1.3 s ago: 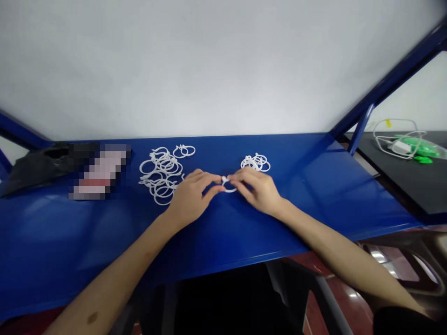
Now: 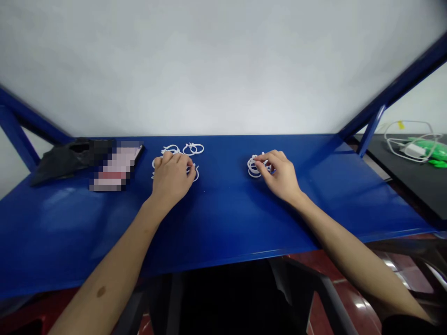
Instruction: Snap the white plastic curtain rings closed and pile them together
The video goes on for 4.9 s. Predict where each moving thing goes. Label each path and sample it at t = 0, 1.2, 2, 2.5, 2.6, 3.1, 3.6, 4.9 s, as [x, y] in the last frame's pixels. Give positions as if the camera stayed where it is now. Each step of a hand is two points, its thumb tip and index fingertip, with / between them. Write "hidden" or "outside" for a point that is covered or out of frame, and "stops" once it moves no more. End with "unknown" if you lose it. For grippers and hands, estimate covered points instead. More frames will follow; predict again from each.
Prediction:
white plastic curtain ring: [191, 173] [231, 185] [231, 187] [232, 192] [232, 192] [233, 193] [232, 189] hidden
white plastic curtain ring: [189, 150] [189, 150] [189, 150] [189, 150] [189, 150] [189, 150] [189, 150] [229, 177]
left hand: [194, 167]/[191, 169] [227, 183]/[230, 187] [227, 185]/[230, 193] [227, 188]/[230, 198] [227, 188]/[230, 199] [227, 189]/[229, 199] [230, 186]/[231, 191] [227, 187]/[231, 189]
right hand: [257, 162]/[254, 163] [237, 186]/[233, 186] [239, 188]/[234, 189] [239, 193]/[235, 197] [240, 194]/[235, 197] [239, 194]/[238, 198] [237, 190]/[232, 189] [241, 181]/[237, 173]

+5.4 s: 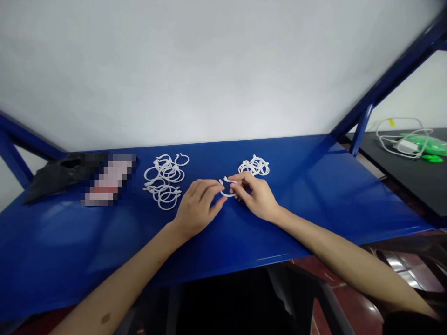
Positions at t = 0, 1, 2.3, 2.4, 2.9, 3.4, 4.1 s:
white plastic curtain ring: [227, 187] [223, 189] [262, 162] hidden hidden hidden hidden
white plastic curtain ring: [182, 160] [182, 160] [182, 160] [182, 160] [189, 172] [222, 185] [222, 195]
left hand: [222, 195]/[225, 189] [216, 188]/[218, 190] [173, 169]/[175, 166] [176, 171]/[177, 165] [197, 176]/[195, 177] [220, 194]/[223, 197] [214, 188]/[217, 195]
right hand: [232, 185]/[228, 182] [230, 192]/[219, 189] [262, 154]/[257, 152] [260, 157]/[254, 153] [229, 190]/[222, 187] [229, 187]/[229, 183] [229, 200]/[224, 202]

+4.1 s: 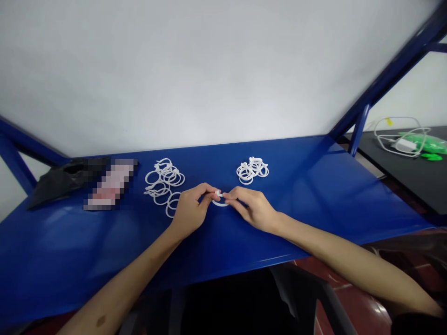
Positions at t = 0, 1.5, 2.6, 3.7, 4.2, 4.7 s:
white plastic curtain ring: [221, 198] [261, 168] hidden hidden hidden hidden
white plastic curtain ring: hidden hidden [190, 196] [221, 196] [222, 202] [266, 170]
left hand: [215, 191]/[217, 197] [185, 193]/[188, 186] [191, 185]/[187, 188] [216, 190]/[219, 191] [217, 195]/[221, 201] [189, 193]/[199, 184]
right hand: [230, 202]/[225, 205] [260, 168]/[255, 166] [255, 171]/[256, 172] [227, 195]/[224, 196] [227, 203]/[224, 205] [264, 166]/[267, 168]

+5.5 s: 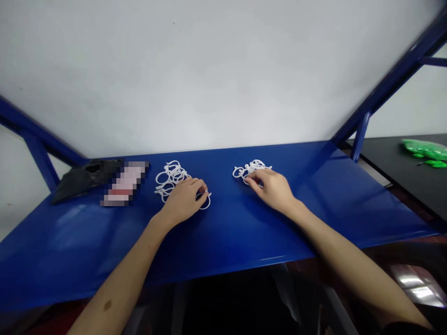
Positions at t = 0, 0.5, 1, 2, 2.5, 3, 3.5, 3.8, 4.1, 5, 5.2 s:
white plastic curtain ring: [203, 200] [223, 203] [226, 203] [255, 167] hidden hidden hidden hidden hidden hidden hidden
white plastic curtain ring: hidden hidden hidden hidden hidden [201, 182] [219, 192] [222, 193] [222, 195] [228, 199] [229, 202]
left hand: [207, 192]/[205, 194] [226, 199]/[220, 194] [225, 202]/[227, 207] [186, 180]/[187, 179] [188, 178]/[185, 181] [196, 174]/[193, 179] [215, 183]/[213, 189] [220, 190]/[219, 183] [226, 200]/[227, 184] [223, 195]/[224, 200] [221, 199]/[222, 205]
right hand: [247, 179]/[249, 181] [228, 208]/[231, 201] [233, 202]/[230, 207] [255, 166]/[251, 165] [251, 167]/[246, 165] [243, 176]/[238, 174] [230, 197]/[227, 181] [231, 196]/[230, 191] [231, 197]/[231, 192] [233, 197]/[230, 199] [234, 202]/[230, 206]

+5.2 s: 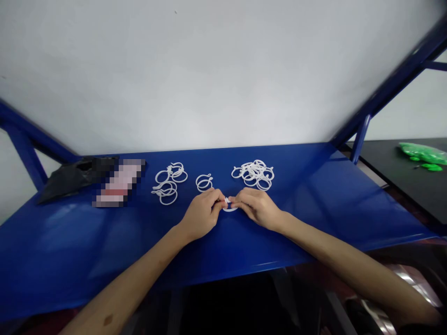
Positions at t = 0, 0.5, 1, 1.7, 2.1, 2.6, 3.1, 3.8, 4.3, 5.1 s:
white plastic curtain ring: [230, 204] [244, 183] [267, 175] hidden hidden hidden hidden hidden hidden hidden
white plastic curtain ring: [205, 185] [205, 185] [200, 184] [212, 191] [228, 194] [233, 191] [236, 186] [230, 197] [232, 196] [268, 173]
white plastic curtain ring: [203, 181] [203, 181] [198, 180] [212, 184] [224, 201] [224, 191] [227, 196] [207, 183] stops
left hand: [222, 200]/[222, 207] [216, 190]/[216, 184] [206, 184]/[204, 187] [212, 181]/[212, 182] [224, 193]/[225, 191] [218, 196]/[219, 191] [226, 203]/[229, 204] [225, 193]/[226, 200] [226, 195]/[227, 195] [210, 186]/[209, 190]
right hand: [235, 204]/[230, 207] [246, 177]/[242, 177] [269, 172]/[266, 167] [237, 192]/[232, 181] [232, 198]/[229, 195] [235, 193]/[233, 184] [237, 189]/[235, 182] [235, 196]/[232, 196] [236, 193]/[230, 193] [264, 169]/[262, 163]

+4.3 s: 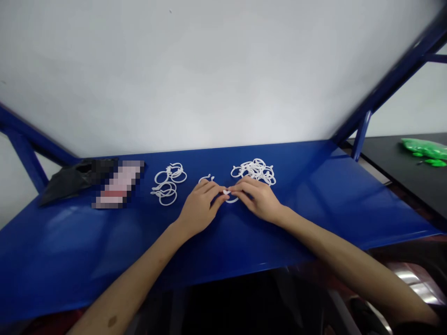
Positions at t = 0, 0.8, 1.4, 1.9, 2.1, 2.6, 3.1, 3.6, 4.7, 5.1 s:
white plastic curtain ring: [231, 195] [268, 172] hidden hidden hidden hidden hidden hidden hidden hidden
white plastic curtain ring: [206, 182] [208, 183] [224, 191] [229, 197] [229, 201] [230, 206] [241, 184] [276, 177] hidden hidden
left hand: [226, 194]/[227, 195] [209, 186]/[209, 190] [230, 201]/[229, 201] [224, 195]/[223, 198] [224, 197]/[223, 203] [224, 202]/[222, 210] [215, 186]/[213, 184] [187, 181]/[187, 182] [225, 193]/[224, 191] [226, 200]/[225, 206]
right hand: [236, 192]/[229, 192] [264, 168]/[262, 162] [233, 196]/[232, 191] [236, 195]/[230, 193] [234, 202]/[229, 201] [235, 207]/[233, 207] [246, 179]/[242, 178] [269, 167]/[270, 165] [235, 194]/[232, 190] [237, 198]/[231, 202]

